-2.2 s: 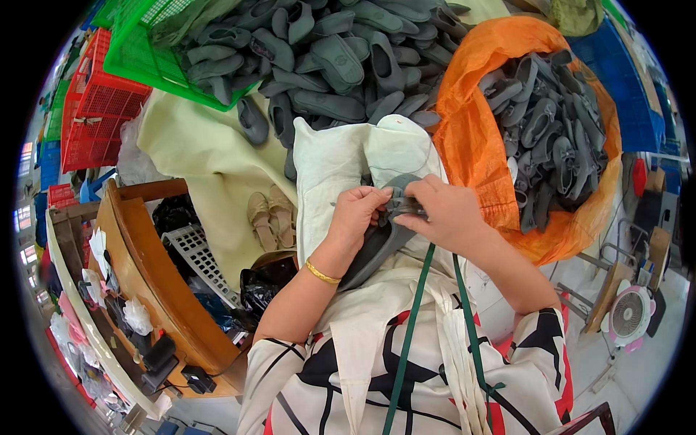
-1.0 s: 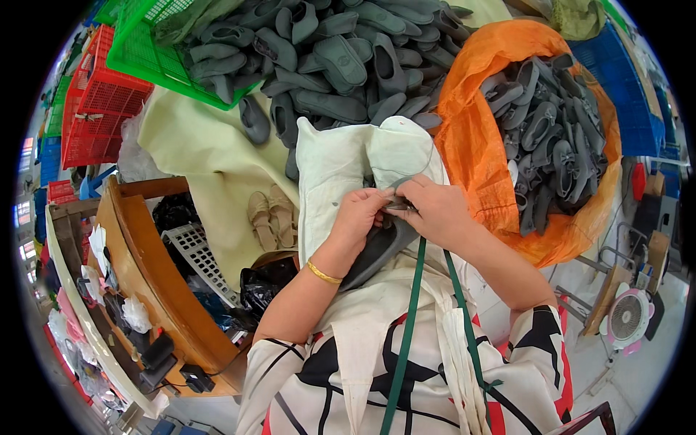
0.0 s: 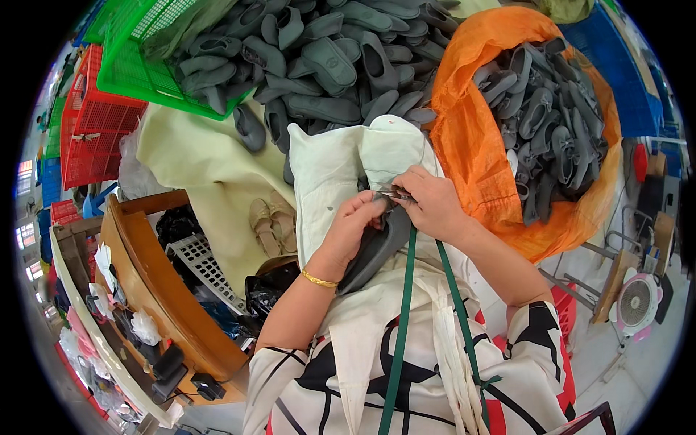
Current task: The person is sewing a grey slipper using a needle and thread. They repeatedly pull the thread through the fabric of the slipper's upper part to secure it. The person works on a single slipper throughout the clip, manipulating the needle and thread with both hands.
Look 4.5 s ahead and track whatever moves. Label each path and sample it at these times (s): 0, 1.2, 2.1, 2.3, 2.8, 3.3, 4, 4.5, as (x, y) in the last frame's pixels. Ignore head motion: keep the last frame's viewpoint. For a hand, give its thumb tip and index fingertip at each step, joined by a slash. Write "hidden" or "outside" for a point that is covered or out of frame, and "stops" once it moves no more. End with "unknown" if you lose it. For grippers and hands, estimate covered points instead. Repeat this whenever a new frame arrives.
grey slipper: (380, 237) (388, 231) (391, 228) (390, 229) (386, 230) (390, 228) (371, 230) (364, 230)
small grey fabric bow: (384, 202) (376, 214) (382, 222) (380, 221) (377, 218) (377, 219) (368, 208) (370, 197)
thread snips on a green strap: (398, 195) (393, 252) stops
sewing needle with thread: hidden (438, 222) (395, 216) (397, 211) hidden hidden hidden hidden
left hand: (382, 201)/(388, 204) (380, 219)/(380, 212) (385, 230)/(382, 223) (383, 228)/(379, 221) (375, 221)/(376, 217) (388, 225)/(377, 209) (364, 202)/(366, 208) (375, 208)/(360, 206)
right hand: (399, 199)/(398, 190) (441, 227)/(444, 223) (406, 221)/(413, 221) (406, 212)/(411, 211) (403, 210)/(408, 207) (405, 209)/(410, 206) (387, 197)/(392, 191) (384, 207)/(382, 192)

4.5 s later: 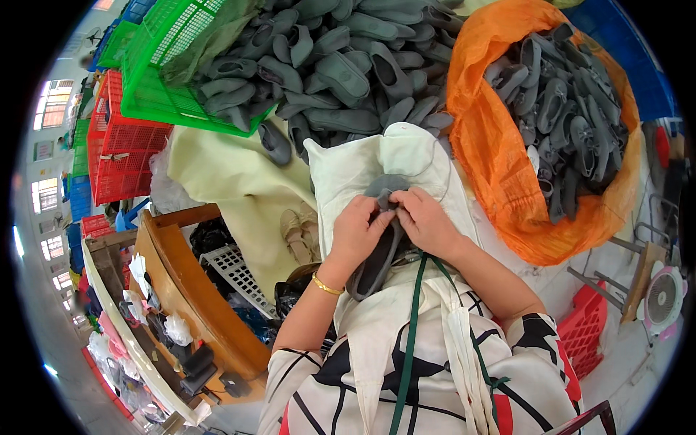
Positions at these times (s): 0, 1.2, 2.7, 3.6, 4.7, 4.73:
small grey fabric bow: (385, 203) (365, 218) (367, 211) (368, 211) (350, 213) (351, 214)
sewing needle with thread: hidden (367, 215) (371, 191) (375, 183) hidden hidden
left hand: (391, 214)/(377, 213) (352, 215)/(371, 223) (359, 213)/(373, 222) (361, 215)/(369, 218) (343, 211)/(357, 217) (342, 211)/(355, 217)
right hand: (399, 212)/(396, 197) (374, 220)/(377, 214) (380, 195)/(381, 204) (376, 209)/(381, 207) (402, 196)/(403, 194) (405, 197)/(406, 194)

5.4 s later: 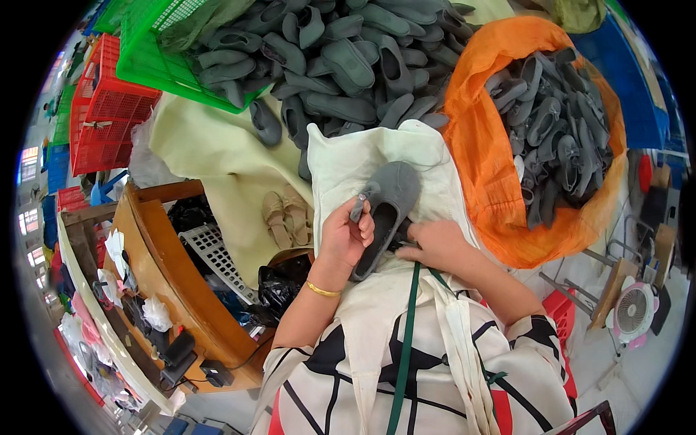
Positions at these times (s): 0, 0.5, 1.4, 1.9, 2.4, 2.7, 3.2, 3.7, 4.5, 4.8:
small grey fabric bow: (362, 200) (365, 202) (375, 206) (368, 205) (345, 195) (365, 203) (353, 184) (337, 175) (348, 184) (390, 207)
thread snips on a green strap: (406, 245) (410, 209) (394, 209) (408, 207) (389, 258) hidden hidden hidden hidden hidden
sewing needle with thread: hidden hidden hidden hidden hidden (401, 178) (423, 192) (503, 171) (532, 181) (396, 204)
left hand: (352, 197)/(364, 208) (356, 198)/(369, 210) (363, 206)/(375, 219) (360, 205)/(371, 219) (350, 206)/(345, 204) (371, 211)/(367, 211) (378, 183)/(383, 188) (361, 178)/(361, 186) (352, 188)/(350, 175) (371, 205)/(380, 177)
right hand: (401, 251)/(416, 239) (400, 220)/(404, 204) (388, 213)/(395, 206) (391, 225)/(394, 203) (388, 244)/(387, 232) (412, 197)/(403, 188) (431, 200)/(431, 191) (522, 163)/(515, 166) (546, 179)/(549, 177) (399, 205)/(392, 209)

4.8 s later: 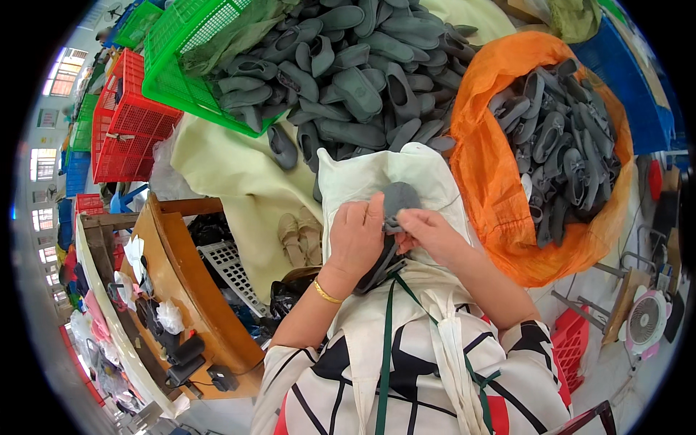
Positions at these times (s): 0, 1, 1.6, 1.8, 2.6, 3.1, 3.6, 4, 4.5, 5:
small grey fabric bow: (390, 223) (384, 243) (389, 263) (388, 264) (393, 267) (391, 269) (391, 268) (385, 260) (394, 257) (398, 253)
sewing needle with thread: (397, 221) (398, 232) (388, 255) (387, 257) (387, 261) (382, 264) (431, 244) (466, 229) (504, 211) (538, 192)
left hand: (374, 222)/(380, 195) (374, 250)/(374, 236) (375, 267)/(378, 256) (376, 267)/(378, 255) (384, 270)/(382, 256) (382, 271)/(379, 259) (389, 271)/(389, 258) (390, 266)/(390, 256) (387, 256)/(383, 255) (391, 249)/(386, 247)
right hand: (399, 221)/(393, 225) (406, 231)/(402, 228) (405, 258)/(397, 255) (405, 260)/(398, 256) (402, 265)/(395, 263) (400, 268)/(394, 268) (393, 265)/(384, 246) (390, 253)/(396, 248) (518, 177)/(524, 183) (556, 190)/(555, 186)

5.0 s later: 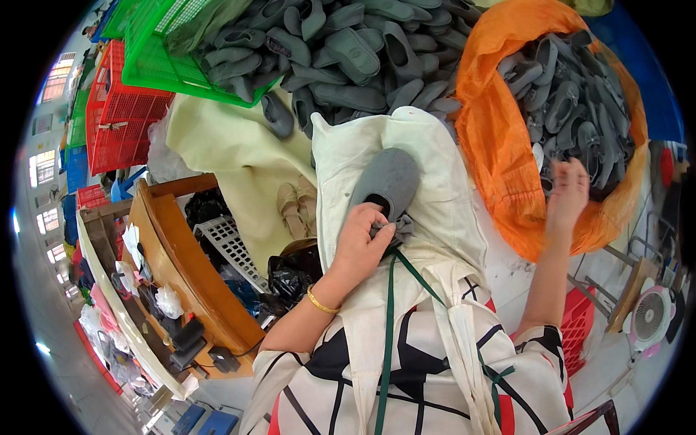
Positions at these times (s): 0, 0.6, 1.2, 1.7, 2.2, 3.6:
small grey fabric bow: (396, 228) (388, 216) (388, 217) (389, 219) stops
sewing needle with thread: (554, 165) (401, 188) (394, 193) (392, 192) (392, 193) (378, 185)
left hand: (388, 224)/(383, 222) (379, 192)/(378, 204) stops
right hand: (573, 165)/(571, 160) (410, 193)/(406, 187) (407, 197)/(403, 191) (404, 197)/(401, 194) (409, 200)/(401, 195) (395, 188)/(397, 188)

